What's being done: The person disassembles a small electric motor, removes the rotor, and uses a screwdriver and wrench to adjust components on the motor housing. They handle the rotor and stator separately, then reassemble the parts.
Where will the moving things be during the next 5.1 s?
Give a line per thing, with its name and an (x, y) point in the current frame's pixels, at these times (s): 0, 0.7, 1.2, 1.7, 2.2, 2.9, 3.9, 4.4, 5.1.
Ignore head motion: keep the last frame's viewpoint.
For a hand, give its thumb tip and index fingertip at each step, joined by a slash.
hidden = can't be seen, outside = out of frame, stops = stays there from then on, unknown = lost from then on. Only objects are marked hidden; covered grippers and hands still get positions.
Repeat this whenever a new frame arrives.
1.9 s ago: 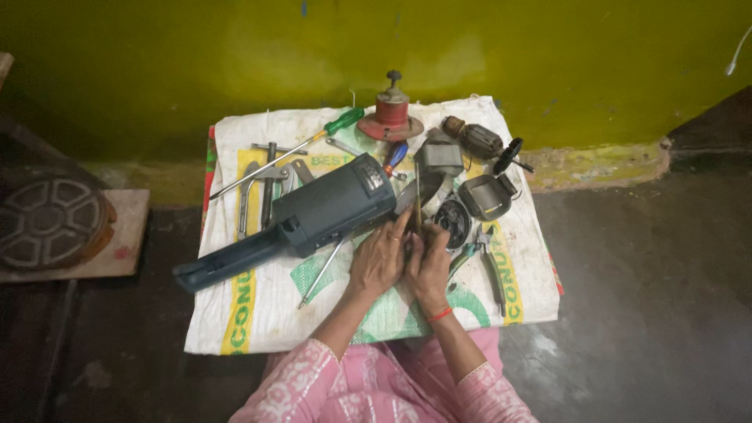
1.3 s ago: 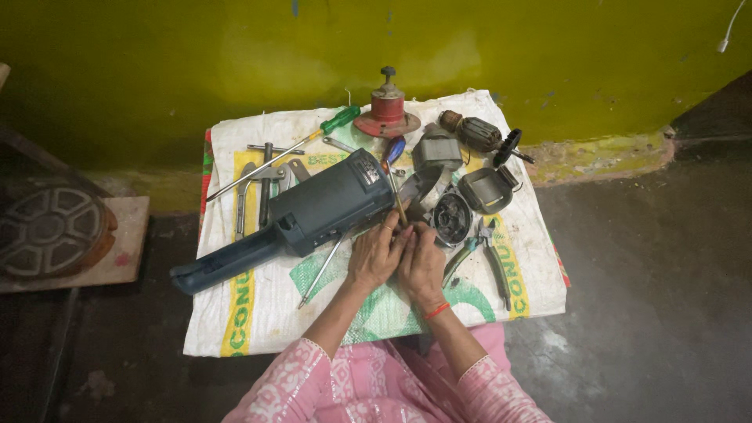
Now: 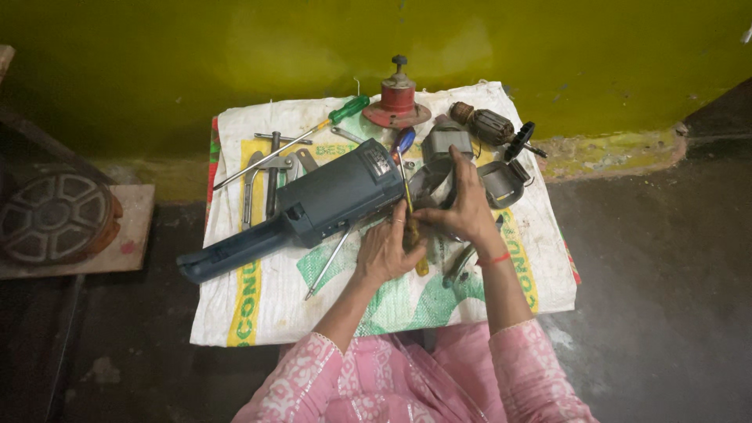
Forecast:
dark blue motor housing with handle: (317, 206) (317, 206) (340, 195) (305, 188) (308, 177) stops
yellow-handled screwdriver: (414, 229) (444, 202) (444, 200) (452, 196) (474, 197) (478, 205) (467, 197) (453, 200) (452, 210)
gray metal gear housing: (432, 197) (432, 197) (432, 197) (432, 197) (457, 196) (430, 189) (362, 171) (378, 139) (385, 140)
left hand: (421, 243)/(398, 195) (408, 244)/(416, 200) (352, 223)/(340, 144) (346, 175)/(306, 113) (440, 188)/(429, 186) (415, 170)/(402, 171) (355, 133)/(344, 138) (385, 166)/(387, 162) (421, 155)/(426, 154)
right hand: (416, 213)/(459, 144) (425, 232)/(439, 216) (425, 231)/(440, 218) (430, 230)/(445, 219) (442, 229)/(455, 218) (446, 233)/(459, 222) (435, 230)/(456, 211) (430, 229)/(442, 211) (434, 227)/(440, 215)

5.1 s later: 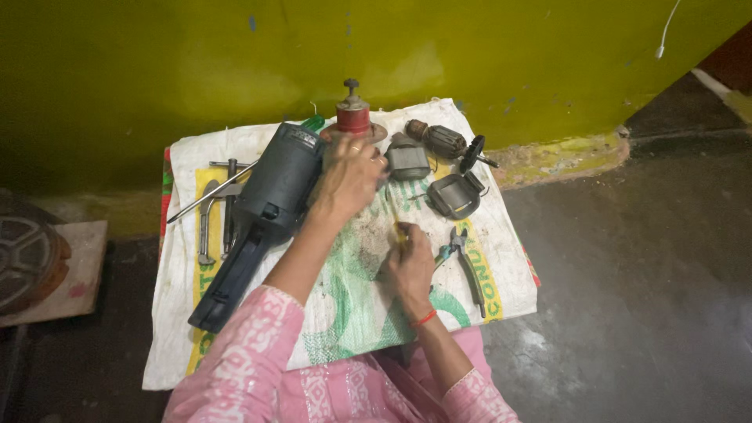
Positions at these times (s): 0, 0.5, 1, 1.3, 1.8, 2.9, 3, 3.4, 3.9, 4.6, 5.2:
yellow-handled screwdriver: (397, 226) (397, 248) stops
gray metal gear housing: (341, 159) (331, 172) (336, 175) stops
gray stator half with coil: (454, 195) (453, 188) (429, 202) (371, 219) (373, 229) (371, 241) (365, 247) (361, 252) (360, 251) (364, 254) (370, 256)
gray stator half with coil: (407, 160) (407, 160) (407, 160) (407, 160) (398, 157) (382, 209) (368, 228) (356, 239) (356, 237) (362, 228) (364, 237)
left hand: (377, 171)/(382, 170) (375, 198)/(377, 175) (363, 218)/(373, 218) (341, 218)/(358, 210) (363, 229)/(361, 208) (358, 222)/(363, 216) (357, 222)/(362, 214) (355, 223)/(362, 214) (353, 220)/(361, 215) (334, 225)/(329, 209) (385, 270)/(338, 206)
right hand: (396, 240)/(401, 228) (429, 207)/(446, 197) (422, 216)/(428, 209) (362, 250)/(367, 234) (410, 181)/(411, 141) (405, 244)/(386, 185) (397, 254)/(367, 197) (379, 260)/(349, 214) (388, 259)/(350, 213) (393, 233)/(380, 187) (409, 199)/(399, 197)

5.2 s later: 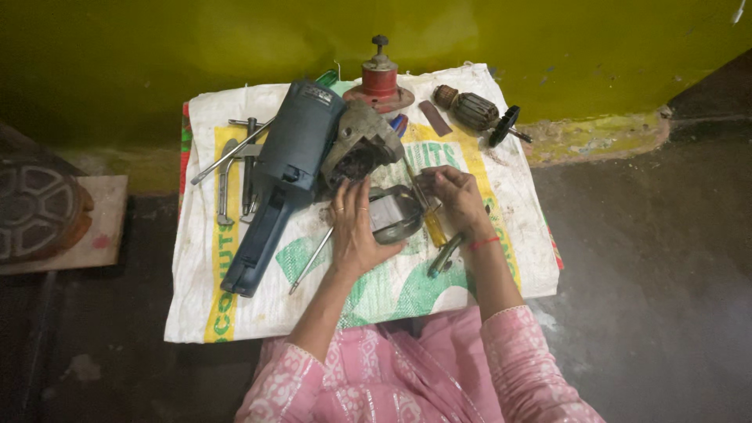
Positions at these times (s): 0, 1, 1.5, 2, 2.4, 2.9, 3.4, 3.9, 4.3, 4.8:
gray stator half with coil: (396, 231) (411, 211) (418, 212) (408, 219) (400, 223) stops
gray stator half with coil: (391, 211) (404, 193) (413, 193) (406, 194) stops
left hand: (407, 247)/(363, 178) (423, 221)/(394, 153) (425, 222)/(402, 151) (425, 248)/(377, 156) (411, 252)/(372, 179) (392, 253)/(376, 179) (392, 231)/(375, 190) (387, 230)/(375, 194) stops
right hand: (435, 176)/(424, 173) (433, 176)/(426, 170) (436, 177)/(428, 168) (431, 180)/(415, 172) (424, 181)/(411, 166) (421, 189)/(411, 169) stops

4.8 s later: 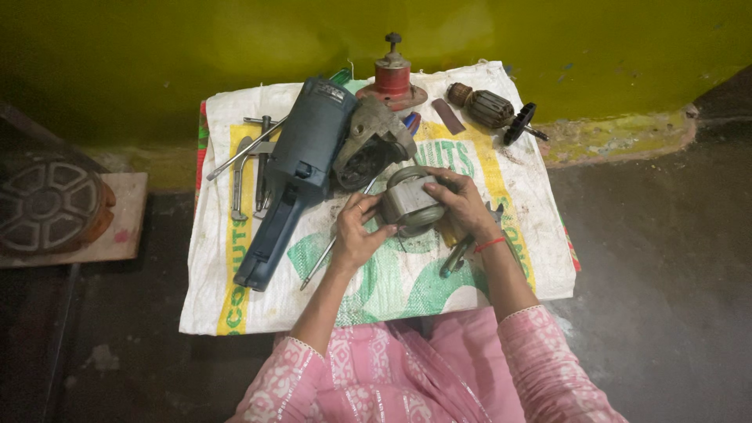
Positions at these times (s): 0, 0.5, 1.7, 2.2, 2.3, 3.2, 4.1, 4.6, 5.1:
gray stator half with coil: (412, 197) (413, 198) (413, 200) (410, 198) (410, 198) (404, 201) (395, 198) (396, 196) (405, 199)
small sandpaper strip: (448, 116) (448, 116) (448, 116) (442, 116) (439, 118) (410, 195) hidden hidden (408, 200)
left hand: (395, 228)/(384, 195) (406, 200)/(386, 174) (397, 198)/(382, 171) stops
right hand: (428, 188)/(421, 173) (425, 191)/(420, 174) (459, 165)/(454, 160) (434, 134)/(436, 119) (433, 132)/(445, 122) (421, 212)/(409, 197) (411, 218)/(401, 190) (410, 219)/(397, 198) (421, 229)/(404, 205)

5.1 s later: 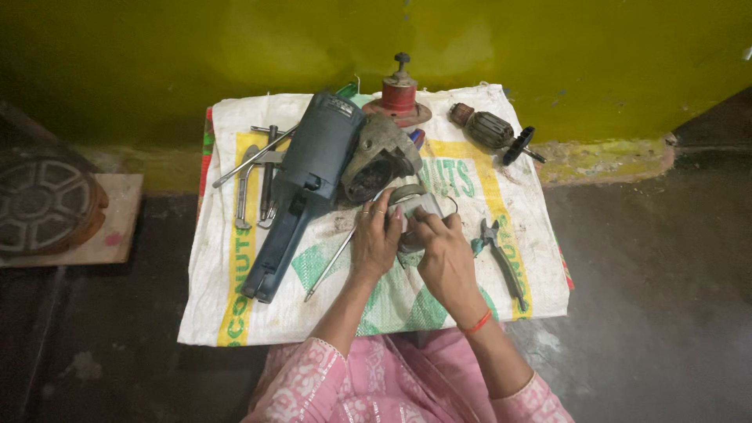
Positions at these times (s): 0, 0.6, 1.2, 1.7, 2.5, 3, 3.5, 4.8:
gray stator half with coil: hidden hidden (413, 240) (416, 241) (417, 241) (419, 241) (416, 239) (392, 254)
gray stator half with coil: (411, 211) (406, 212) (410, 212) (414, 212) (416, 213) (421, 213) (418, 210) (406, 232)
small sandpaper strip: (417, 214) (421, 210) (425, 207) (432, 208) (439, 210) (485, 189) (450, 205) hidden
left hand: (399, 211)/(389, 188) (399, 211)/(386, 188) (400, 211)/(387, 187) (400, 211)/(388, 187) (402, 211)/(389, 187) (403, 212)/(391, 188) (401, 210)/(390, 187) (379, 271)/(395, 211)
right hand: (427, 242)/(411, 218) (423, 228)/(412, 203) (436, 237)/(420, 210) (441, 241)/(425, 211) (448, 238)/(429, 211) (493, 199)/(488, 186) (418, 210)/(445, 195) (406, 270)/(451, 184)

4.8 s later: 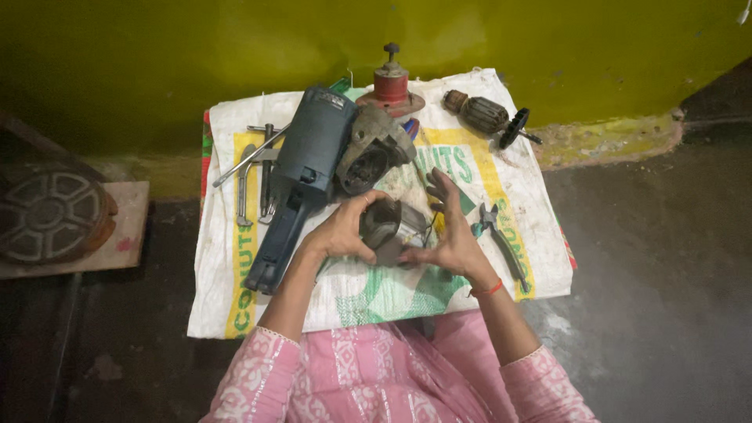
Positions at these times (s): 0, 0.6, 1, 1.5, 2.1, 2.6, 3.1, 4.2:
gray stator half with coil: (387, 242) (414, 231) (410, 230) stops
gray stator half with coil: (399, 220) (415, 208) (409, 207) stops
small sandpaper strip: hidden hidden (454, 193) (454, 193) (454, 193) (454, 193) (454, 193) (430, 193)
left hand: (375, 260)/(388, 200) (407, 244)/(398, 185) (409, 249)/(391, 190) (407, 247)/(388, 191) stops
right hand: (401, 257)/(439, 169) (418, 249)/(437, 153) (413, 246)/(424, 159) (409, 248)/(409, 193) (411, 235)/(408, 185) (414, 217)/(407, 190) (413, 215)/(422, 177) (433, 184)/(436, 181)

